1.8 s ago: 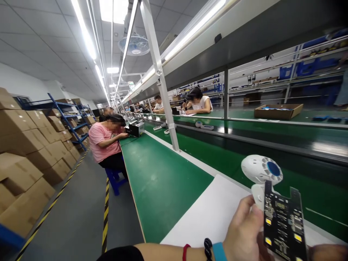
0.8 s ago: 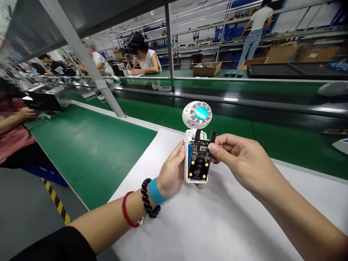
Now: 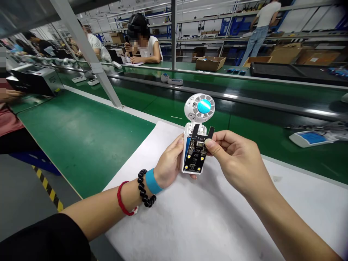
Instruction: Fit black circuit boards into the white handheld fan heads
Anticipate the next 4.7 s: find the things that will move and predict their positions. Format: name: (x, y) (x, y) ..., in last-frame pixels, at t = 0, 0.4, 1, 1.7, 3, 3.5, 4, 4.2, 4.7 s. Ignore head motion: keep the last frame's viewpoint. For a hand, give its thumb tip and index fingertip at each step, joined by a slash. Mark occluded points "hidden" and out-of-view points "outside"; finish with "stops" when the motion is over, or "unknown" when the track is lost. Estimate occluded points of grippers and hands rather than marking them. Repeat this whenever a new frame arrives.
white handheld fan with circuit board: (196, 135) (190, 133) (200, 138) (198, 131) (212, 134) (213, 139) (223, 145) (220, 143) (200, 133)
left hand: (187, 136)/(197, 133) (173, 138)/(196, 138) (182, 154)/(197, 142) (184, 147)/(195, 136) (178, 154)/(199, 141) unknown
right hand: (204, 139)/(205, 146) (194, 154)/(197, 158) (193, 165)/(180, 154) (195, 153)/(194, 141) (197, 167)/(187, 156) (198, 173)/(204, 174) (197, 176)/(207, 192) (197, 174)/(200, 188) (189, 147)/(189, 138)

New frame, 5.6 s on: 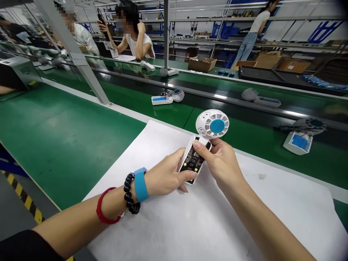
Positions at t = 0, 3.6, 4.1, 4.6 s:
white handheld fan with circuit board: (202, 145) (160, 97) stops
white handheld fan with circuit board: hidden (170, 131) (186, 124) (186, 124)
white handheld fan with circuit board: hidden (200, 107) (198, 96) (173, 112)
left hand: (203, 175)/(197, 156) (163, 133)/(156, 130) unknown
right hand: (191, 140)/(193, 139) (189, 119)/(191, 116) (207, 94)/(203, 96) (176, 140)/(173, 139)

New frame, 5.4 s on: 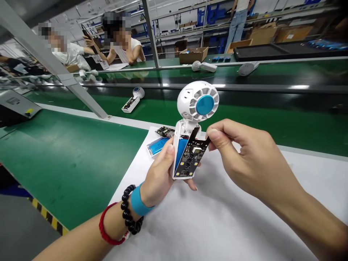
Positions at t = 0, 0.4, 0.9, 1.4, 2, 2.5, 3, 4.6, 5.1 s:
white handheld fan with circuit board: (192, 132) (184, 135) (198, 141) (188, 138) (183, 134) (181, 134) (200, 132) (160, 144) (239, 82)
left hand: (175, 142)/(188, 136) (166, 149)/(188, 145) (176, 190)/(189, 149) unknown
right hand: (212, 132)/(209, 148) (201, 144)/(197, 158) (188, 186)/(170, 169) (187, 180)/(179, 167) (186, 165)/(171, 160) (183, 151)/(179, 144) (193, 133)/(192, 131) (176, 174)/(169, 167) (225, 111)/(225, 120)

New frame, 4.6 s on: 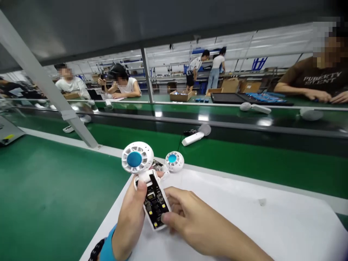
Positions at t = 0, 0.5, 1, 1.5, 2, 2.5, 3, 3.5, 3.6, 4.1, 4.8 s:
white handheld fan with circuit board: (147, 183) (205, 135) (136, 147) stops
white handheld fan with circuit board: (196, 135) (196, 135) (170, 132) (165, 136) (153, 135) (140, 135) (111, 180) (133, 174) (143, 179) (161, 187) (159, 185)
right hand: (161, 216)/(155, 207) (205, 148)/(207, 154) (168, 145)/(165, 136) (167, 146)/(166, 139) (161, 143)/(159, 136) (143, 142)/(143, 136) (166, 201)/(172, 207) (179, 171)/(174, 181) (179, 172)/(179, 183) (188, 169)/(192, 179) (189, 172)/(191, 184)

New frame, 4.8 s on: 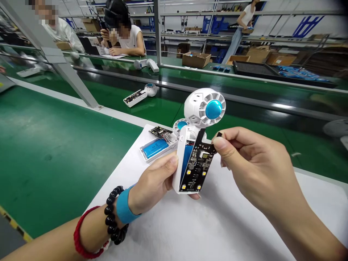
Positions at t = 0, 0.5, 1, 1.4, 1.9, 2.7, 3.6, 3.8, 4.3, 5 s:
white handheld fan with circuit board: (198, 141) (198, 141) (188, 141) (204, 152) (203, 150) (195, 146) (205, 151) (207, 150) (192, 156) (179, 160)
left hand: (181, 154)/(200, 155) (181, 153)/(200, 157) (179, 178)/(189, 154) (187, 199)/(202, 164) (176, 184)/(193, 165) (175, 174)/(192, 155) (209, 194)/(198, 175) (206, 189)/(197, 175) (202, 176)/(196, 165) (194, 159)/(185, 155)
right hand: (213, 139)/(215, 152) (212, 137)/(213, 151) (192, 169)/(191, 174) (193, 200)/(170, 165) (186, 188)/(165, 181) (186, 172)/(187, 166) (190, 144)/(190, 143) (189, 146)/(191, 150) (190, 146)/(180, 152) (190, 148)/(187, 128)

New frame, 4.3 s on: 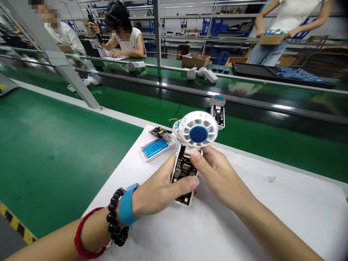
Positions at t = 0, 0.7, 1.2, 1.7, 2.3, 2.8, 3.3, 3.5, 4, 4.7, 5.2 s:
white handheld fan with circuit board: (162, 142) (162, 142) (162, 142) (162, 142) (169, 137) (205, 162) (210, 167) (200, 164) (183, 151) (187, 149) (185, 146)
white handheld fan with circuit board: (191, 156) (178, 162) (154, 147) (203, 112) (165, 98) stops
left hand: (201, 175)/(195, 164) (192, 158)/(184, 155) (169, 145)/(170, 146) (161, 136)/(159, 123) (161, 147)/(157, 125) (163, 152)/(171, 130) (193, 170)/(196, 177) (176, 157)/(198, 169) (176, 146)/(181, 157) (165, 143)/(184, 159) (173, 159)/(182, 152)
right hand: (188, 146)/(179, 152) (188, 148)/(186, 129) (167, 188)/(163, 171) (210, 132)/(205, 135) (202, 135)/(199, 131) (208, 143)/(207, 129) (217, 138)/(217, 123) (211, 134)/(211, 119) (188, 146)/(189, 161) (191, 148)/(193, 160) (189, 159)/(191, 168)

